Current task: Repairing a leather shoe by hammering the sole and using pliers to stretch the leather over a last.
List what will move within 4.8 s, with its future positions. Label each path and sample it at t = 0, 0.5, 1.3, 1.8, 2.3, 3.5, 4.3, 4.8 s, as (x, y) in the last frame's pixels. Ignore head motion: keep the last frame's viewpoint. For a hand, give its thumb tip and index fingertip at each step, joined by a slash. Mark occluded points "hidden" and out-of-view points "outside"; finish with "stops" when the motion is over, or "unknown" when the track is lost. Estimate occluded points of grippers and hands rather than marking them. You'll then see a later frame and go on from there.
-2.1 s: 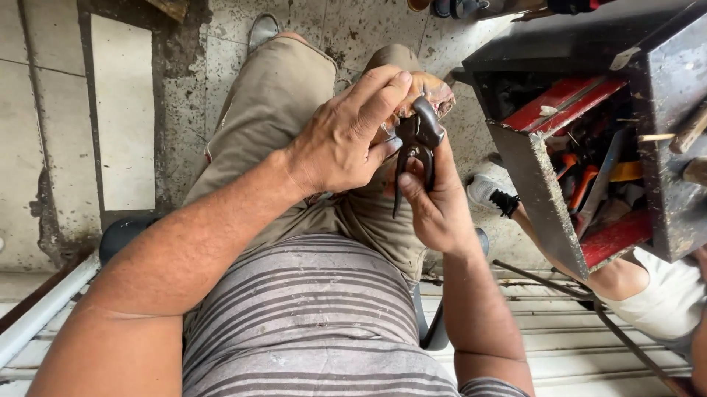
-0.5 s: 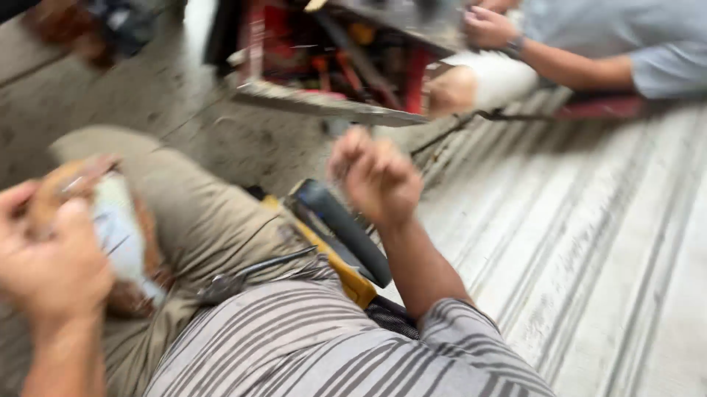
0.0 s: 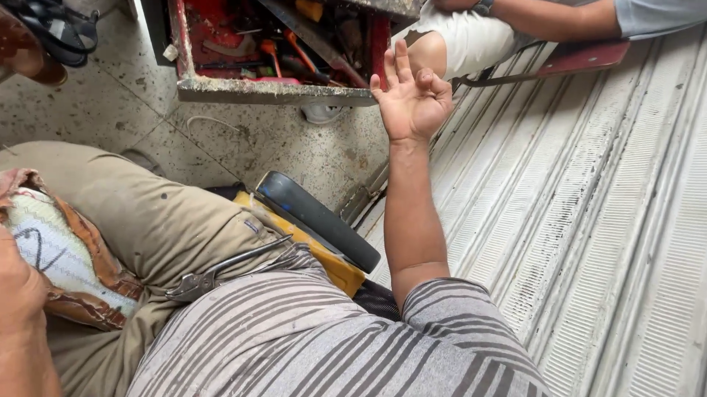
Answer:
tan leather shoe on a last: (61, 251) (55, 246) (71, 262) (58, 239) (48, 233) (24, 249) (10, 272) (18, 276)
left hand: (2, 210)/(16, 172) outside (5, 233)/outside outside outside (65, 193)/outside (62, 193)/outside (61, 193)/outside
right hand: (428, 79)/(425, 87) (388, 124)/(378, 127) (260, 261)/(238, 246) (233, 58)/(229, 61) unknown

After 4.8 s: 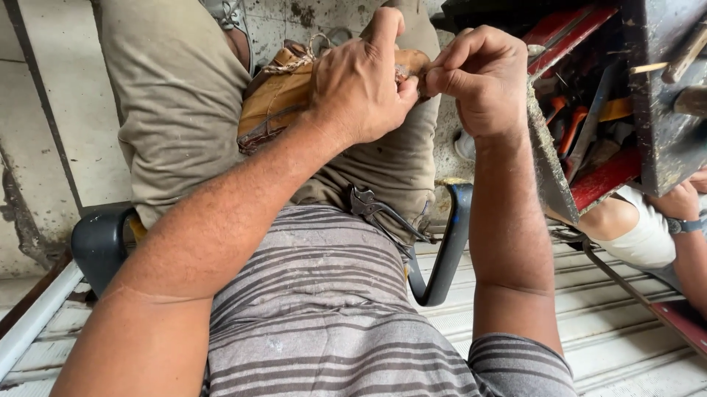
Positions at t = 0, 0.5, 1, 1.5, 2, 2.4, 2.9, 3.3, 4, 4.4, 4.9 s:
tan leather shoe on a last: (315, 90) (311, 85) (322, 81) (315, 78) (318, 82) (325, 78) (354, 65) (359, 82) (335, 83) (347, 74) (362, 73)
dark metal lasting pliers: (381, 214) (381, 214) (377, 209) (478, 79) (457, 67) (435, 71) (476, 59) (550, 23) (393, 73) (450, 121) (400, 53)
left hand: (404, 74)/(399, 30) (405, 74)/(393, 23) (406, 66)/(394, 21) (392, 65)/(384, 15) (403, 56)/(387, 9) (389, 70)/(385, 6) (362, 110)/(355, 31) (363, 118)/(352, 40) (357, 80)/(351, 11) (371, 41)/outside (352, 51)/outside
right hand: (424, 73)/(451, 67) (422, 72)/(430, 67) (402, 239)/(396, 216) (454, 149)/(491, 106) (454, 136)/(474, 93) (447, 136)/(450, 134) (460, 135)/(503, 68) (500, 105)/(501, 77) (409, 129)/(420, 72) (424, 150)/(433, 97) (412, 125)/(388, 80)

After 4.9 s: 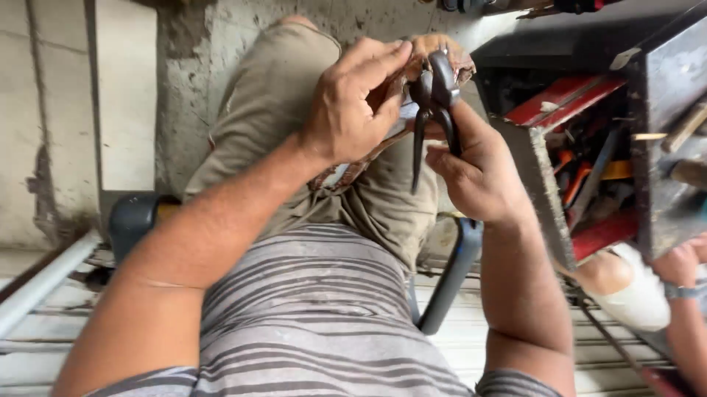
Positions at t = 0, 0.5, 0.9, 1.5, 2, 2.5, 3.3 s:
tan leather shoe on a last: (400, 116) (404, 133) (416, 115) (417, 135) (404, 142) (415, 116) (400, 123)
dark metal lasting pliers: (435, 105) (435, 137) (439, 138) (455, 143) (464, 182) (494, 71) (439, 132)
left hand: (393, 97)/(408, 57) (415, 137)/(431, 65) (410, 132)/(438, 71) (420, 152)/(456, 76) (441, 118)/(452, 81) (436, 113)/(423, 71) (417, 87)/(405, 48)
right hand: (436, 165)/(420, 125) (432, 158)/(445, 113) (429, 160)/(443, 107) (453, 177)/(459, 172) (474, 206)/(465, 186) (510, 135)/(525, 62) (438, 188)/(450, 155)

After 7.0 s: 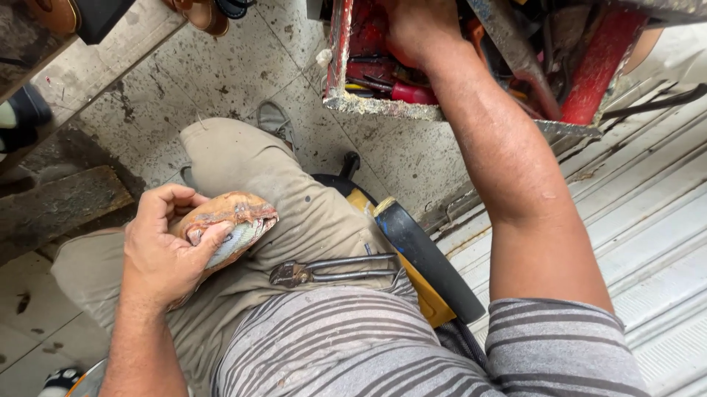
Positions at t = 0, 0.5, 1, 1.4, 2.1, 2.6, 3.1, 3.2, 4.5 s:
tan leather shoe on a last: (221, 234) (230, 232) (230, 230) (229, 225) (177, 254) (168, 262) (172, 258) (172, 260) (180, 254)
dark metal lasting pliers: (323, 270) (323, 270) (323, 270) (323, 270) (323, 270) (323, 270) (323, 270) (323, 270) (354, 251)
left hand: (222, 225)/(191, 193) (229, 221)/(197, 191) (229, 220)/(199, 192) (235, 221)/(205, 190) (232, 214)/(198, 194) (236, 216)/(193, 200) (237, 213)/(195, 200) (238, 214)/(195, 200) (228, 214)/(194, 200)

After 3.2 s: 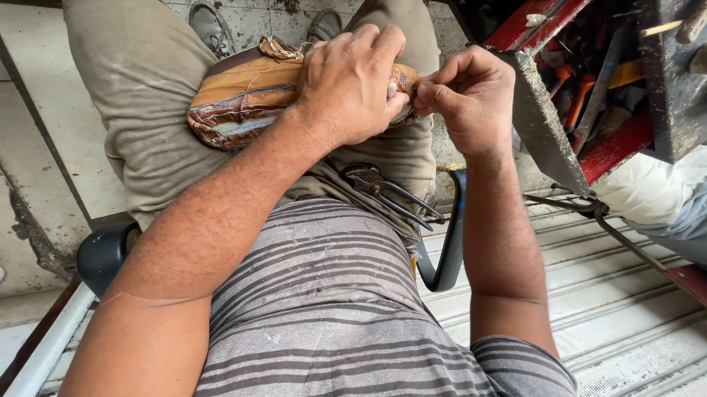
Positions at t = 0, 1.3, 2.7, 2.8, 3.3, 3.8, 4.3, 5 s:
tan leather shoe on a last: (289, 97) (326, 97) (322, 86) (331, 85) (324, 64) (329, 95) (338, 77) (347, 105)
dark metal lasting pliers: (384, 192) (462, 190) (453, 99) (432, 105) (427, 122) (367, 84) (382, 66) (406, 98)
left hand: (402, 97)/(388, 56) (404, 91)/(390, 55) (386, 101)/(385, 55) (375, 112)/(384, 52) (335, 48)/outside (322, 59)/(317, 27) (357, 84)/(334, 1) (366, 112)/(355, 9)
right hand: (413, 87)/(439, 89) (422, 227)/(419, 214) (440, 154)/(455, 140) (432, 157)/(455, 105) (406, 159)/(406, 117) (393, 137)/(358, 95) (385, 99)/(381, 57) (412, 129)/(408, 108)

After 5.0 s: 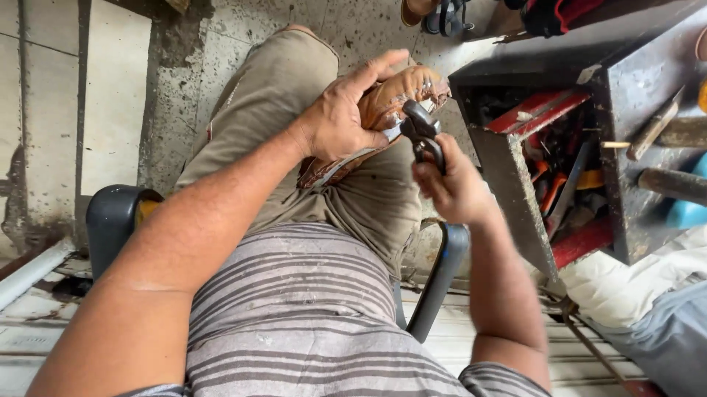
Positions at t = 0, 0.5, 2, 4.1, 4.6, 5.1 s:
tan leather shoe on a last: (378, 124) (379, 129) (384, 91) (405, 140) (411, 139) (372, 123)
dark metal lasting pliers: (423, 135) (424, 141) (432, 69) (384, 226) stops
left hand: (390, 135)/(405, 54) (404, 88)/(417, 65) (412, 85)/(382, 36) (409, 135)/(424, 89) (414, 137)/(430, 91) (418, 133)/(422, 94)
right hand: (422, 162)/(422, 144) (420, 166)/(415, 135) (453, 125)/(448, 71) unknown

